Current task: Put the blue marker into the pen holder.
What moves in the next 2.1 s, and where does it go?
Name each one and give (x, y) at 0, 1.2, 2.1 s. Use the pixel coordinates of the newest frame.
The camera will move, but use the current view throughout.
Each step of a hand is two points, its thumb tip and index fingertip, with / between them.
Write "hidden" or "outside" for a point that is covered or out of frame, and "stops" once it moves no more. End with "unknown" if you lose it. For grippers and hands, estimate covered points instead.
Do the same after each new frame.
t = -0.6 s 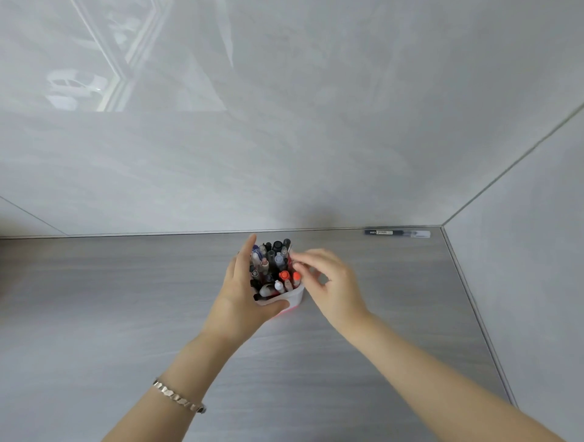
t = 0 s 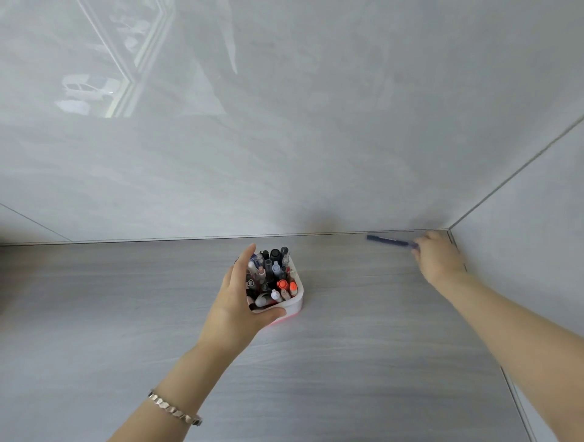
white and pink pen holder full of pens: (275, 290) (276, 294) (70, 271)
left hand: (284, 310)/(257, 245) (293, 310)/(255, 245) (76, 286)/(69, 221)
right hand: (417, 250)/(420, 245) (293, 270)/(284, 254) (175, 316)/(162, 327)

